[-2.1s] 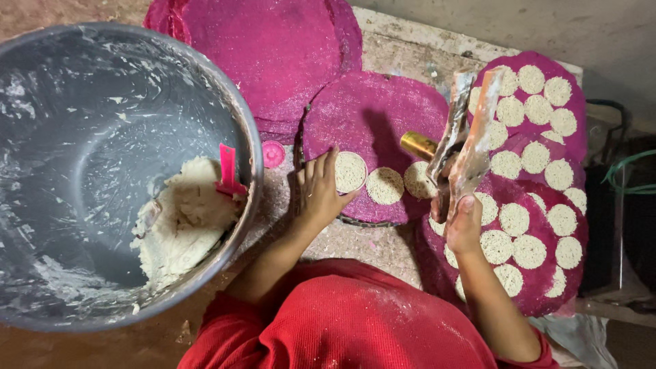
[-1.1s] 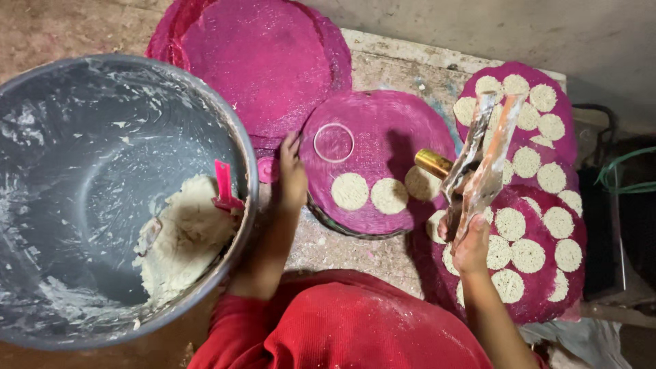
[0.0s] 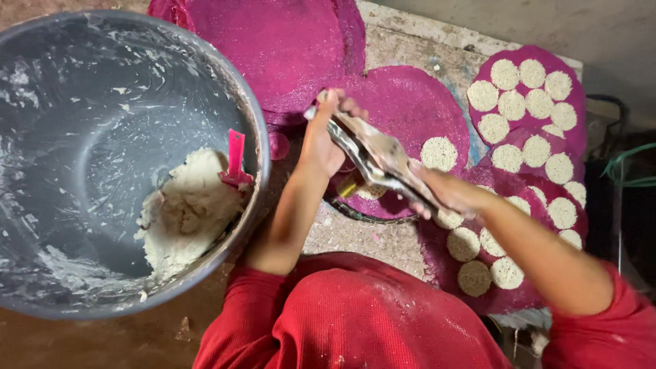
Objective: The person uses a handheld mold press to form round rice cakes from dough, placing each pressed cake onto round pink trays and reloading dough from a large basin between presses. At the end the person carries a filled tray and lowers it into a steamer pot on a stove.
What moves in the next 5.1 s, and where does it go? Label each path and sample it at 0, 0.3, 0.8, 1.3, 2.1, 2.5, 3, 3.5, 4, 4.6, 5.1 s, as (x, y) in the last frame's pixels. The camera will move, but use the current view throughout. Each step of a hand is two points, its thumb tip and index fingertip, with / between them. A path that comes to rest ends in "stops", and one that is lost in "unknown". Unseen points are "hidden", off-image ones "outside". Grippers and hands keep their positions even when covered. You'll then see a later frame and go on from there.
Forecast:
wooden mold press with brass cylinder: (374, 156) (350, 128) (360, 126) (385, 107) outside (60, 301) outside outside outside outside outside
dough-covered knife: (150, 211) (150, 211) (150, 211) (150, 211) (150, 211) (150, 211) (150, 211) (132, 214) (114, 217) (115, 214) (114, 219)
left hand: (324, 89)/(338, 87) (278, 65)/(291, 85) (298, 63)/(307, 84) (336, 125)/(323, 108) (191, 338)/(223, 311) (54, 324)/(93, 275) (20, 237)/(9, 216) outside outside outside (10, 250)/outside
right hand: (412, 160)/(410, 194) (380, 137)/(393, 163) (391, 133)/(406, 151) (408, 131)/(409, 125) outside/(256, 359) (166, 307)/(171, 270) outside outside (139, 215)/(143, 200) (146, 213)/(155, 209) (127, 220)/(133, 220)

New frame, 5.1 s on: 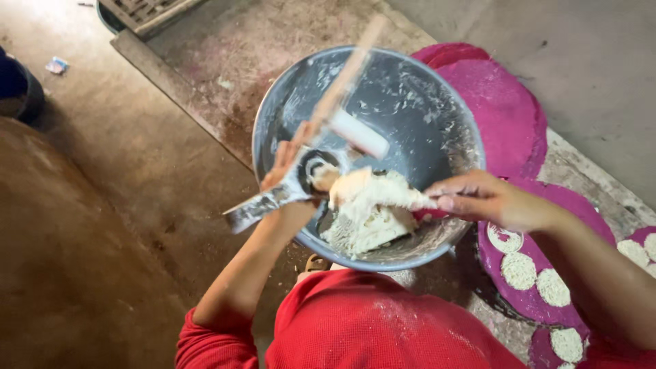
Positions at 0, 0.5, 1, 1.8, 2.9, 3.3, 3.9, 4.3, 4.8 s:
wooden mold press with brass cylinder: (316, 164) (356, 179) (348, 172) (354, 173) (346, 173) (339, 163) (296, 138) (309, 133) (430, 201)
dough-covered knife: (408, 199) (402, 193) (396, 186) (380, 190) (379, 188) (383, 166) (352, 177) (357, 161) (352, 177)
left hand: (332, 181)/(323, 134) (369, 200)/(367, 160) (364, 192)/(365, 154) (359, 181)/(357, 147) (359, 186)/(356, 149) (354, 175)/(349, 131) (319, 146)/(312, 134) (327, 143)/(306, 108) (400, 240)/(414, 217)
right hand: (429, 206)/(414, 206) (407, 206)/(395, 197) (470, 190)/(462, 181) (410, 201)/(406, 190) (427, 190)/(420, 183) (440, 180)/(430, 170) (372, 199)/(360, 174) (378, 177)/(369, 153) (518, 200)/(480, 140)

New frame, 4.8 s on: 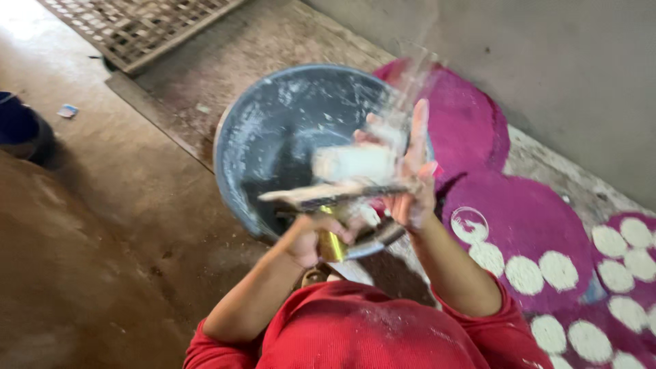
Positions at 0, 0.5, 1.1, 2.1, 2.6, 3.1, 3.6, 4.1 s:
wooden mold press with brass cylinder: (354, 184) (436, 327) (566, 279) outside (554, 269) (573, 248) (534, 239) (514, 243)
dough-covered knife: (305, 177) (302, 191) stops
left hand: (335, 225)/(349, 204) (436, 322)/(439, 301) (483, 242)/(499, 214) (458, 258)/(456, 254) (484, 197)/(505, 214) (530, 173)/(544, 172) (501, 168)/(511, 179) (485, 175)/(494, 184)
right hand: (415, 172)/(389, 126) (455, 342)/(456, 329) (529, 367)/(544, 309) outside (579, 339)/(535, 309) (622, 299)/(575, 319) (558, 285)/(544, 303) (543, 285)/(524, 308)

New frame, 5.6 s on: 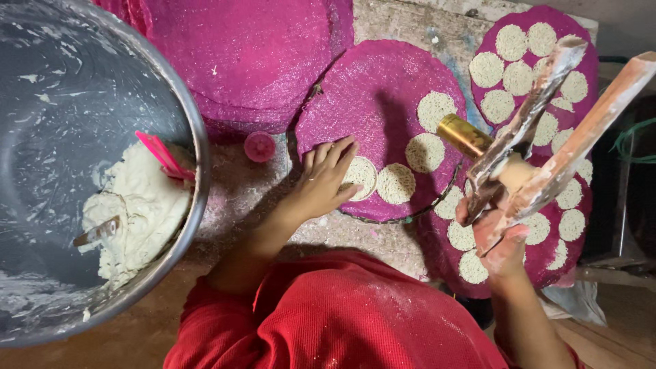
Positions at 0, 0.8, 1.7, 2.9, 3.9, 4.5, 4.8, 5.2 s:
wooden mold press with brass cylinder: (512, 174) (488, 162) (334, 127) (343, 113) (565, 218) (397, 251) outside outside
thin pale plastic ring: (356, 178) (337, 138) (331, 141) (331, 141) (381, 138) stops
left hand: (360, 192)/(356, 145) (343, 164)/(330, 104) (231, 60)/(257, 82) (254, 43)/(269, 60) (375, 168)/(398, 102) (381, 247)/(416, 223) (266, 343)/(287, 323) (108, 333)/(115, 316)
right hand: (529, 234)/(482, 183) (506, 222)/(461, 185) (374, 138)/(394, 167) (377, 120)/(393, 145) (575, 259)/(526, 229) (430, 300)/(442, 273) outside/(324, 368) outside

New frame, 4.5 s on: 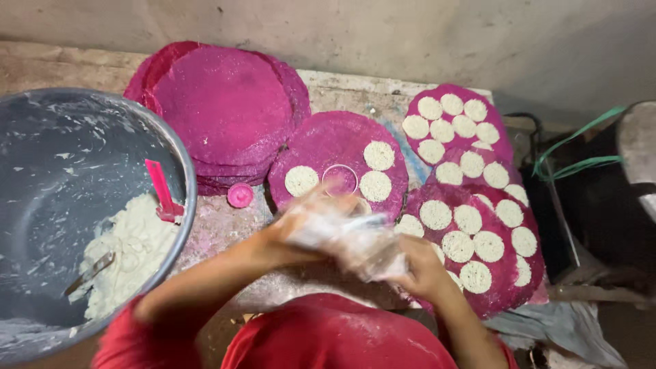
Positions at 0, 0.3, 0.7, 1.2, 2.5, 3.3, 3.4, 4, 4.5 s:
wooden mold press with brass cylinder: (348, 236) (256, 346) outside outside outside outside outside outside outside
dough-covered knife: (89, 274) (89, 274) (89, 274) hidden (60, 186) (68, 238) (60, 228) outside (37, 213)
left hand: (335, 236)/(357, 208) (239, 327)/(258, 311) (93, 337)/(101, 324) outside/(20, 277) outside outside (3, 260)/outside outside outside
right hand: (381, 273)/(391, 255) (284, 347)/(279, 296) (144, 352)/(177, 323) outside (84, 196)/(62, 186) (76, 226)/(96, 235) (65, 231)/(91, 233) (44, 235)/(16, 225) (82, 222)/(70, 209)

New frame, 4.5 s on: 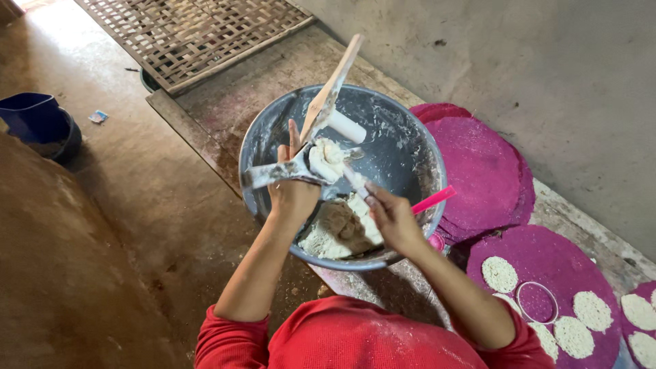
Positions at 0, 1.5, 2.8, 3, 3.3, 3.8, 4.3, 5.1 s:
wooden mold press with brass cylinder: (313, 154) (306, 185) (279, 163) (246, 144) (421, 247) outside outside (581, 301)
dough-covered knife: (354, 178) (348, 197) (331, 196) (328, 206) (328, 214) (327, 226) stops
left hand: (320, 166)/(287, 125) (323, 201)/(322, 183) (292, 163)/(264, 138) (274, 167)/(266, 148) (384, 279)/(398, 251) outside (643, 346)/outside (534, 210)/(549, 230)
right hand: (369, 202)/(365, 187) (396, 203)/(388, 196) (352, 217)/(341, 198) (354, 223)/(343, 210) (504, 232)/(441, 181) outside outside (614, 334)/outside

